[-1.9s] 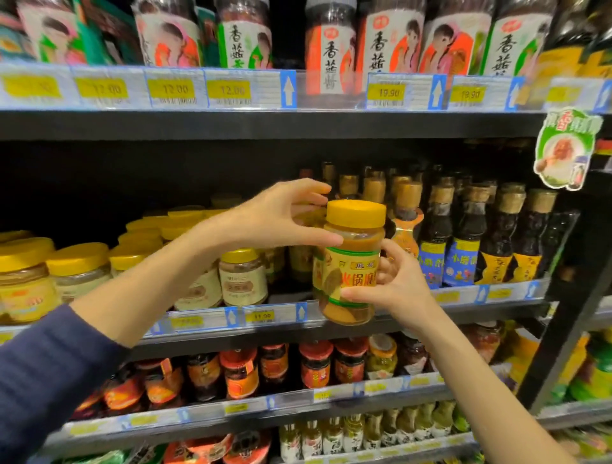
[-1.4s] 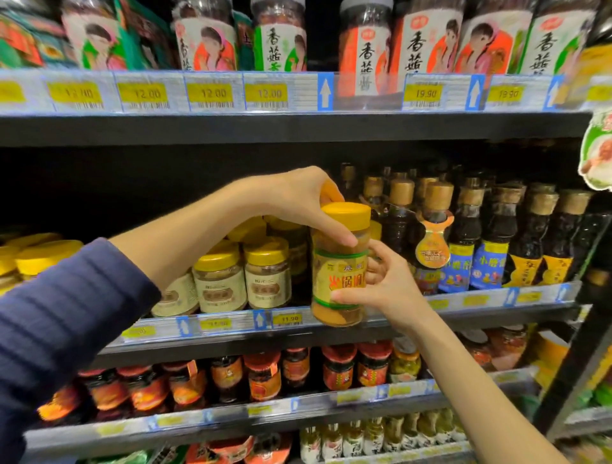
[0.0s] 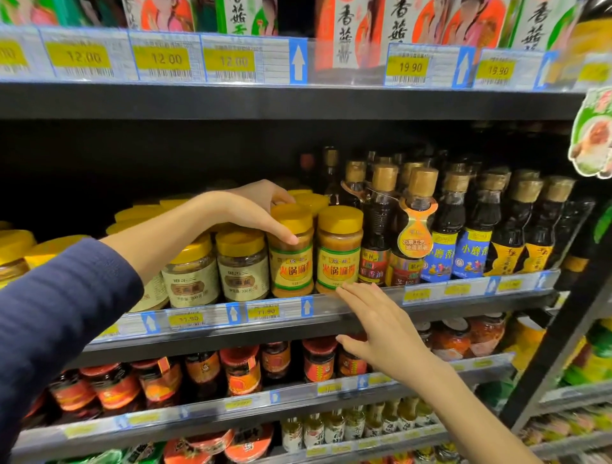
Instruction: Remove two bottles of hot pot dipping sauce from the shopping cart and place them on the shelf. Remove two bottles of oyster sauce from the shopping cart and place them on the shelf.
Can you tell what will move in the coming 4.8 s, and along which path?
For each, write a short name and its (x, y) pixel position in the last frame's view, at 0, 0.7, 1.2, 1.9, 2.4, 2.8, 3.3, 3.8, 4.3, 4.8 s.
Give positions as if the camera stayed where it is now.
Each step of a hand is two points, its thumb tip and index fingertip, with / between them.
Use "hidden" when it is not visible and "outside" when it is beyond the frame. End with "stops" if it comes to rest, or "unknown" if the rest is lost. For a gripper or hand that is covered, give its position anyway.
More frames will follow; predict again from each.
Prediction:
left hand: (303, 238)/(298, 197) (303, 241)/(303, 198) (270, 261)/(286, 211) outside unknown
right hand: (337, 343)/(337, 293) (337, 336)/(337, 288) (336, 335)/(335, 280) outside/(259, 402) outside unknown

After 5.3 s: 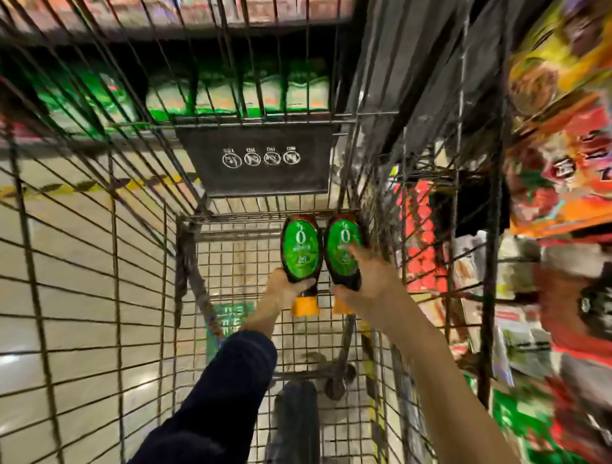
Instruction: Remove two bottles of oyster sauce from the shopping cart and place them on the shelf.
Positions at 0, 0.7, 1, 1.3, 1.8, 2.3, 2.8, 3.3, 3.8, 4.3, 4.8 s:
green-label oyster sauce bottle with orange cap: (301, 260) (286, 268) (259, 276) (238, 266) (237, 251) (230, 254) (130, 310) hidden hidden hidden hidden
green-label oyster sauce bottle with orange cap: (344, 257) (344, 257) (346, 258) (347, 258) (338, 261) (330, 269) (322, 265) hidden hidden hidden hidden
left hand: (314, 282)/(299, 276) (298, 288)/(277, 280) (265, 300)/(241, 290) (246, 293)/(224, 287) (250, 277)/(233, 268) (230, 292)/(220, 272) outside/(101, 368) unknown
right hand: (327, 280)/(339, 241) (339, 277)/(353, 258) (342, 281)/(354, 266) (341, 280)/(358, 266) (316, 281)/(340, 269) (312, 286)/(338, 268) (300, 345)/(328, 308) unknown

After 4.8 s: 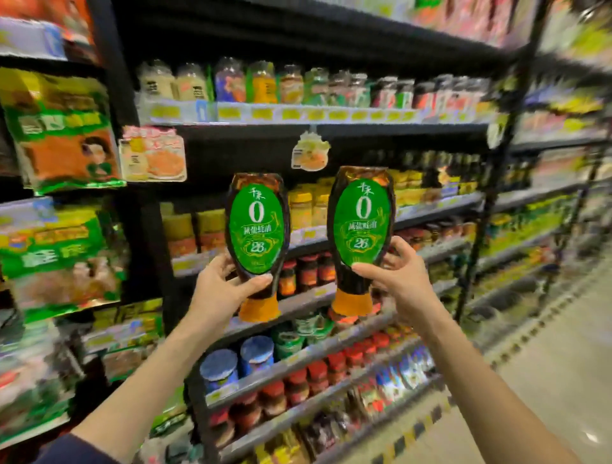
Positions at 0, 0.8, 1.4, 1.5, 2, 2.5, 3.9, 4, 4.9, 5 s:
green-label oyster sauce bottle with orange cap: (257, 239) (511, 213) (570, 188) (580, 187) (605, 182) (562, 179) (481, 185) (478, 185) (472, 186) (472, 186)
green-label oyster sauce bottle with orange cap: (361, 232) outside outside outside outside outside (515, 171) (514, 171) (500, 176) (496, 177)
left hand: (271, 279)/(255, 254) (516, 241)/(506, 221) (571, 206)/(558, 192) (585, 203)/(570, 190) (610, 199)/(597, 186) (569, 192)/(556, 181) (489, 194)/(474, 186) (487, 194)/(470, 187) (482, 195)/(469, 194) (483, 194)/(469, 193)
right hand: (355, 271)/(369, 249) (597, 251)/outside outside outside outside (606, 191)/(609, 182) (515, 184)/(514, 176) (514, 184)/(513, 175) (503, 186)/(500, 179) (500, 188)/(497, 180)

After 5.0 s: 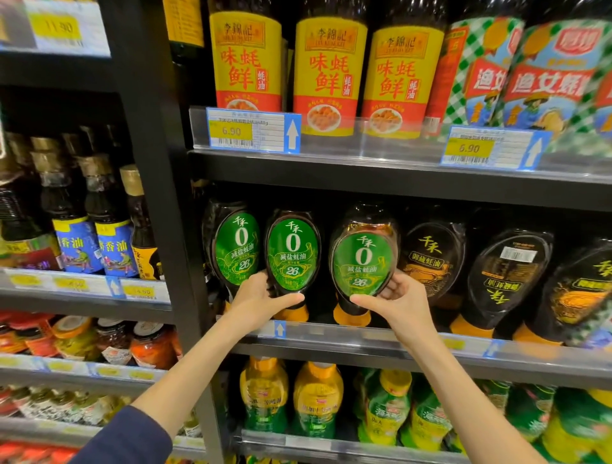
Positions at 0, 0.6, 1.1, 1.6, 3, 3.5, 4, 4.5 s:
left hand: (303, 296)/(288, 276) (303, 294)/(285, 283) (296, 301)/(263, 264) (372, 319)/(322, 267) (299, 301)/(265, 273) (305, 298)/(270, 295) (306, 300)/(275, 301) (295, 312)/(267, 281)
right hand: (351, 301)/(364, 272) (351, 299)/(358, 268) (353, 294)/(372, 251) (368, 225)/(366, 196) (306, 223)/(307, 191) (305, 225)/(300, 206) (309, 224)/(306, 200) (344, 266)/(341, 198)

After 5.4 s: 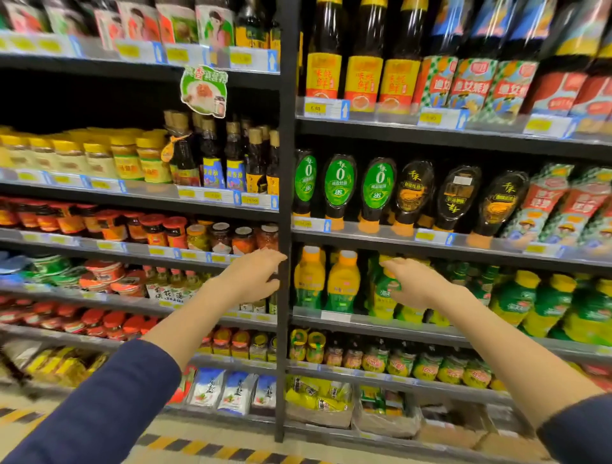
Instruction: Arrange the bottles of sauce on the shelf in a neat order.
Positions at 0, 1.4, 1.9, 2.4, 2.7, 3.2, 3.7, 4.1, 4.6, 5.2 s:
yellow-lidded jar of hot pot dipping sauce: (126, 159) (126, 159) (126, 159) (132, 162) (131, 162) (128, 161) (119, 157) (107, 151) stops
left hand: (280, 277)/(289, 250) (60, 189)/(71, 167) (111, 144)/(116, 125) (130, 142)/(140, 128) (129, 143)/(141, 131) (126, 144)/(140, 130) (119, 139)/(131, 124) (73, 138)/(82, 127) (69, 148)/(84, 135) (71, 149)/(88, 137)
right hand: (391, 290)/(381, 256) (121, 203)/(121, 181) (129, 142)/(138, 129) (134, 144)/(155, 128) (137, 147)/(156, 128) (139, 146)/(155, 130) (132, 145)/(150, 128) (79, 136)/(93, 122) (80, 148)/(109, 132) (85, 152)/(111, 136)

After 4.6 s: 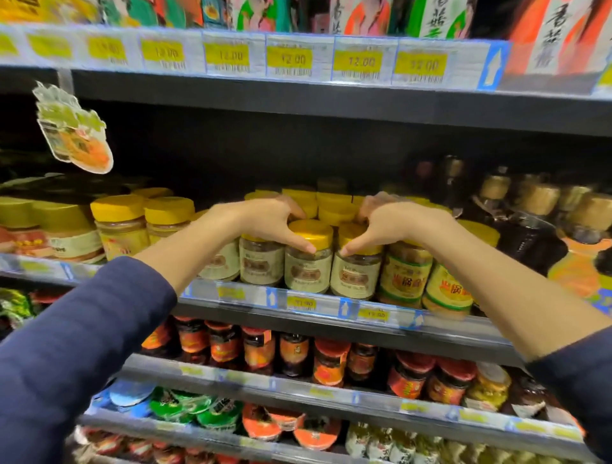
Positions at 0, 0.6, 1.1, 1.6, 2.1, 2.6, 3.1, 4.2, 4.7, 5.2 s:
left hand: (317, 246)/(307, 211) (316, 248)/(308, 213) (308, 238)/(305, 204) (217, 234)/(224, 202) (220, 233)/(221, 198) (219, 235)/(219, 200) (135, 211)/(138, 197) (122, 223)/(142, 190) (96, 193)/(116, 164) (24, 216)/(44, 184)
right hand: (340, 248)/(358, 209) (343, 255)/(355, 215) (332, 248)/(347, 207) (240, 233)/(261, 201) (242, 236)/(260, 206) (242, 238)/(257, 206) (160, 210)/(178, 186) (135, 222)/(173, 193) (103, 217)/(152, 174) (28, 210)/(83, 181)

